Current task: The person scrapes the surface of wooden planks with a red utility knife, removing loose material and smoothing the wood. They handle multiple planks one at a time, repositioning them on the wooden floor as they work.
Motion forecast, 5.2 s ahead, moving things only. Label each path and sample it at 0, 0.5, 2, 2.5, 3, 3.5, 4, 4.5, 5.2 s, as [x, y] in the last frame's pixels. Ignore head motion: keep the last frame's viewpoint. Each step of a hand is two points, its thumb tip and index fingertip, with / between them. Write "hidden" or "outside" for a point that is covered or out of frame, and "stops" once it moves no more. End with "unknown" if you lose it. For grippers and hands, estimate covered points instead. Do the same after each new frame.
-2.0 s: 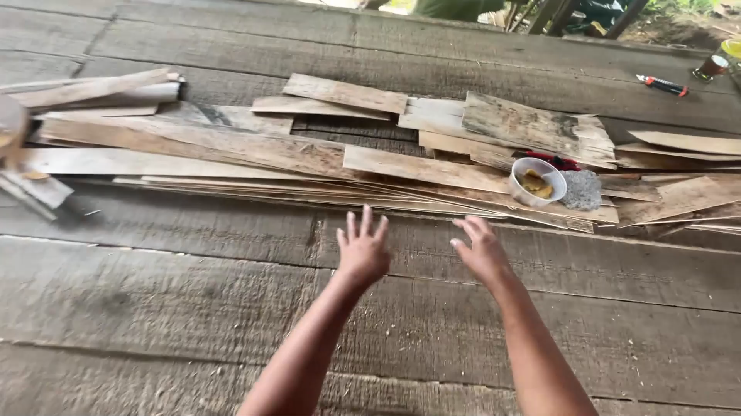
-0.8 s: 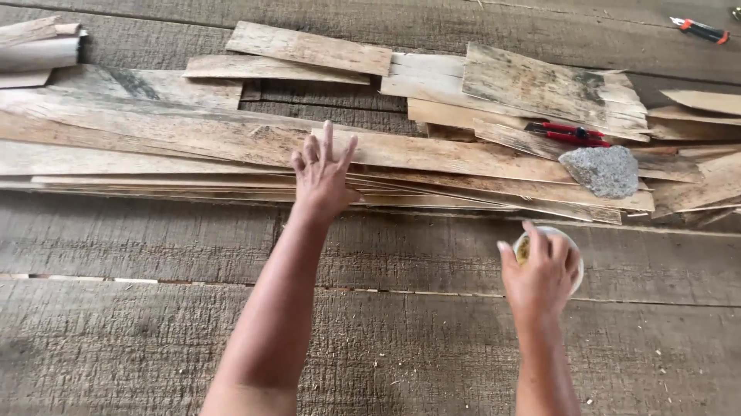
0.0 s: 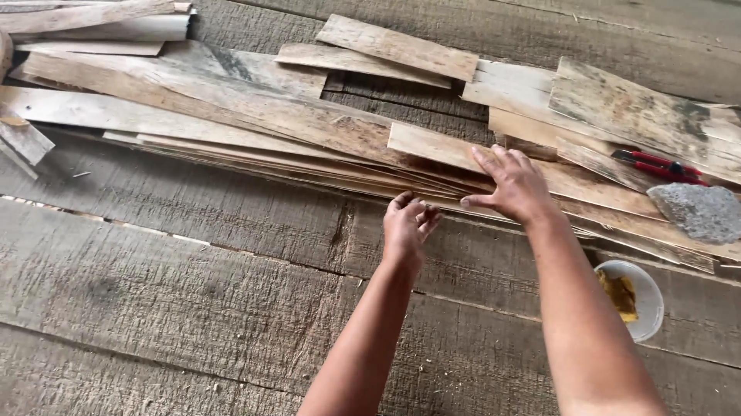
bundle of long thin wood strips: [376, 144] [376, 144] [384, 148] [386, 147] [391, 142] [386, 146] [393, 187] [403, 297] [357, 265]
long brown speckled wood strip: [359, 133] [359, 133] [359, 133] [366, 133] [367, 129] [355, 136] [340, 184] [356, 305] hidden
long grey-green stained wood strip: hidden hidden hidden hidden hidden hidden [331, 145] [362, 236] hidden
left hand: [423, 205]/[411, 195] [420, 199]/[403, 187] [398, 165]/[396, 178] [411, 154]/[379, 178] [402, 131]/[392, 153] [380, 132]/[381, 148] [406, 183]/[391, 183] [423, 330]/[413, 319] unknown
right hand: [464, 206]/[474, 154] [462, 201]/[475, 152] [463, 197]/[476, 147] [471, 207]/[470, 149] [489, 191]/[469, 149] [499, 196]/[470, 160] [501, 228]/[467, 189] [532, 354]/[500, 309] [497, 383]/[492, 344]

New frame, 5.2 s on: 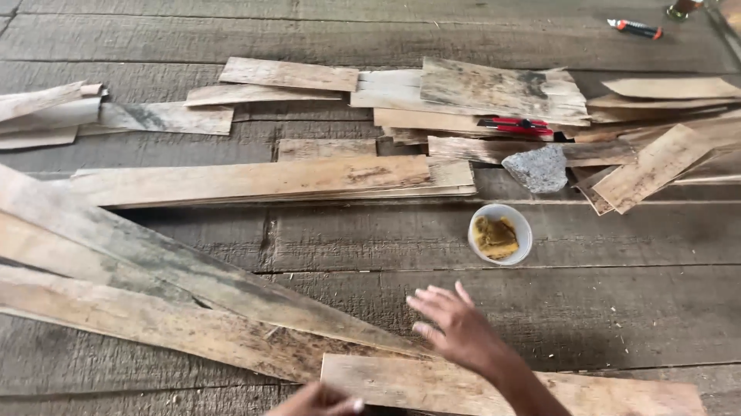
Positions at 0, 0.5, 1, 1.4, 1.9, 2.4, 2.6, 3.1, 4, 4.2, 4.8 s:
red utility knife: [516, 125] [516, 125] [516, 133] [501, 137] [435, 362] [426, 370] [387, 362] [348, 331] [381, 396] [382, 397] [350, 393]
bundle of long thin wood strips: [269, 256] [233, 242] [233, 242] [233, 242] [233, 242] [233, 242] [308, 359] [294, 348] outside outside outside
long brown speckled wood strip: hidden hidden hidden hidden [298, 348] [298, 348] [304, 343] [302, 338] outside outside outside
long grey-green stained wood strip: hidden hidden hidden hidden [277, 305] [277, 305] [262, 299] [252, 293] [251, 373] [257, 373] outside
right hand: [417, 328]/[408, 297] [511, 149]/[511, 135] [501, 143]/[502, 127] [512, 149]/[506, 138] [437, 375]/[431, 336] [417, 415]/[420, 352] [373, 400]/[382, 337] [330, 398]/[352, 331] outside/[368, 407] outside/[371, 409] outside/[333, 398]

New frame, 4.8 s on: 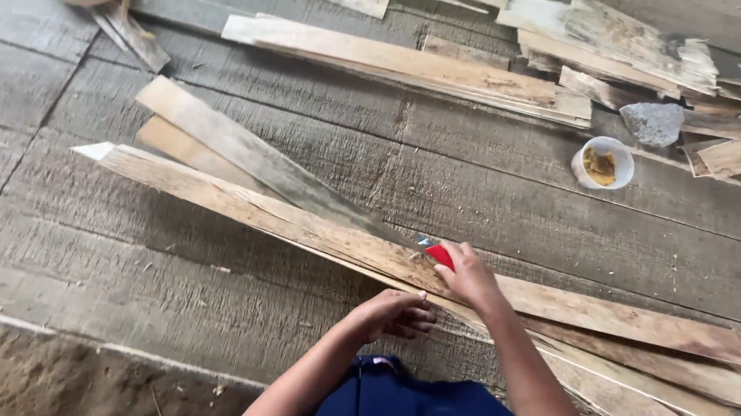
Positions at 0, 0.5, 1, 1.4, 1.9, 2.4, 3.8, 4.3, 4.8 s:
red utility knife: [441, 255] [440, 236] [440, 236] [440, 236] [440, 236] [440, 236] [493, 274] [447, 305] [368, 300]
bundle of long thin wood strips: [411, 254] [398, 247] stops
long brown speckled wood strip: [411, 266] [256, 193] [256, 193] [256, 193] [256, 193] [256, 193] [419, 301] [409, 306] [319, 294]
long grey-green stained wood strip: [376, 225] [285, 146] stops
stack of shorter tan wood strips: [411, 67] [411, 67] [406, 66] [409, 68] [407, 65] [459, 58] stops
left hand: [427, 293]/[434, 309] [419, 200]/[422, 173] [372, 72]/[339, 67] [369, 70]/[341, 65] [368, 73]/[340, 57] [395, 258]/[396, 225] [380, 320]/[392, 275] [368, 322]/[355, 317] [293, 291]/[295, 291]
right hand: [437, 269]/[441, 245] [429, 182]/[426, 175] [426, 95]/[443, 45] [433, 98]/[444, 58] [429, 100]/[445, 53] [450, 268]/[449, 236] [491, 299]/[498, 284] [469, 315]/[467, 304] [383, 315]/[376, 285]

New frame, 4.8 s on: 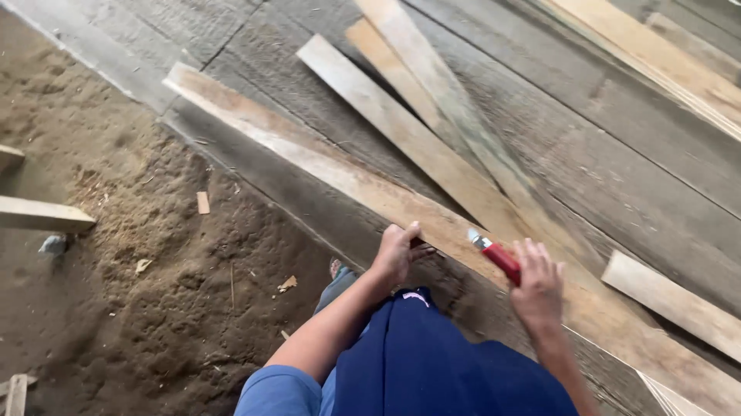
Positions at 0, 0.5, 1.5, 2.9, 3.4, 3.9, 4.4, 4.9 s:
red utility knife: [500, 259] [443, 213] [546, 162] [357, 136] [270, 143] [260, 143] [263, 164] [268, 151]
long brown speckled wood strip: [457, 235] [397, 205] [444, 206] [313, 115] stops
long grey-green stained wood strip: [509, 185] [509, 185] [519, 173] [305, 128] [229, 128] [227, 144] [212, 145] [207, 144]
left hand: [419, 225]/[415, 227] [352, 183]/[350, 179] [431, 203]/[434, 205] [211, 79]/[212, 87] [178, 81]/[159, 57] [149, 68]/[140, 60] [153, 66]/[139, 57] [142, 56]/[137, 58]
right hand: [509, 279]/[514, 248] [440, 226]/[450, 224] [536, 190]/[551, 182] [375, 168]/[375, 138] [291, 168]/[292, 149] [292, 178]/[289, 160] [292, 203]/[299, 192] [291, 197]/[299, 184]

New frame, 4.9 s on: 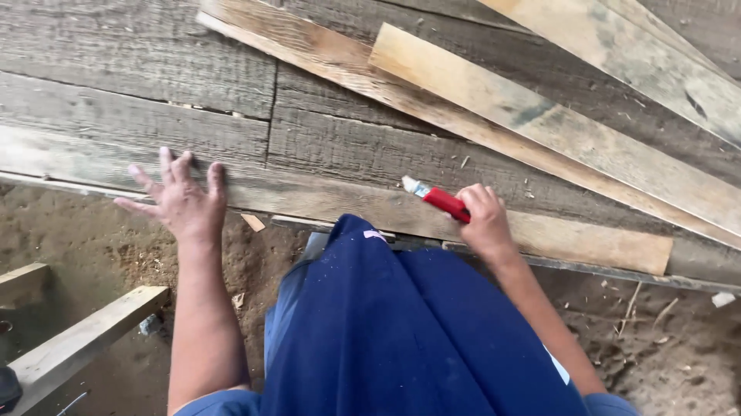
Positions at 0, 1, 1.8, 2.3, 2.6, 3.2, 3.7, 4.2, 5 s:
red utility knife: [445, 202] [489, 189] [530, 191] [530, 191] [530, 191] [498, 186] [652, 176] outside outside
long brown speckled wood strip: [486, 133] [486, 133] [486, 133] [486, 133] [543, 159] [513, 72] stops
long grey-green stained wood strip: [295, 194] [258, 200] stops
long pale wood strip with dark streak: [602, 150] [602, 150] [610, 173] [622, 172] [622, 159] [629, 77] [647, 89] [731, 119] outside
left hand: [219, 160]/[196, 157] [320, 154]/[307, 128] [544, 180]/[567, 127] [520, 166]/[557, 111] [515, 143]/[560, 103] [504, 121]/[515, 78] [550, 98]/[569, 39] [650, 148]/[675, 90] [671, 202]/[693, 147]
right hand: [451, 220]/[457, 205] [477, 201]/[497, 181] outside outside outside [480, 208]/[478, 180] [611, 191]/[615, 173] outside outside

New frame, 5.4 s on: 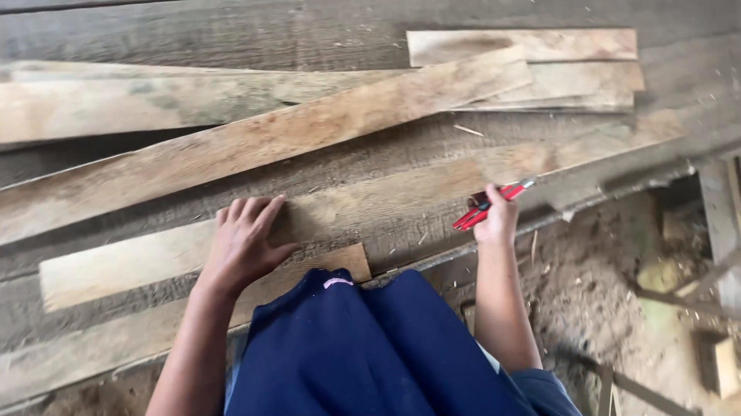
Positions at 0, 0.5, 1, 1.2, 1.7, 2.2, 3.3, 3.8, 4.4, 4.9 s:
red utility knife: [491, 205] [474, 203] [506, 194] [523, 194] [531, 199] [533, 201] [537, 209] [541, 210] [541, 199] [555, 199]
long pale wood strip with dark streak: [388, 196] [432, 207] [522, 197] [548, 195] [568, 194] [571, 193] [572, 195] [584, 192] [586, 191] [575, 198]
left hand: [294, 251]/[282, 200] [344, 231]/[345, 208] [436, 222]/[441, 205] [460, 220]/[465, 203] [490, 216]/[502, 200] [492, 214]/[506, 198] [385, 248]/[386, 238] [413, 246]/[409, 230] [413, 247]/[415, 225] [360, 262]/[360, 251]
right hand: [487, 184]/[495, 186] [459, 200]/[465, 182] [484, 200]/[480, 177] [504, 204]/[497, 183] [516, 208]/[511, 193] [518, 209]/[514, 194] [529, 214]/[514, 193] [528, 217]/[517, 191] [531, 209]/[520, 188] [546, 203]/[537, 188]

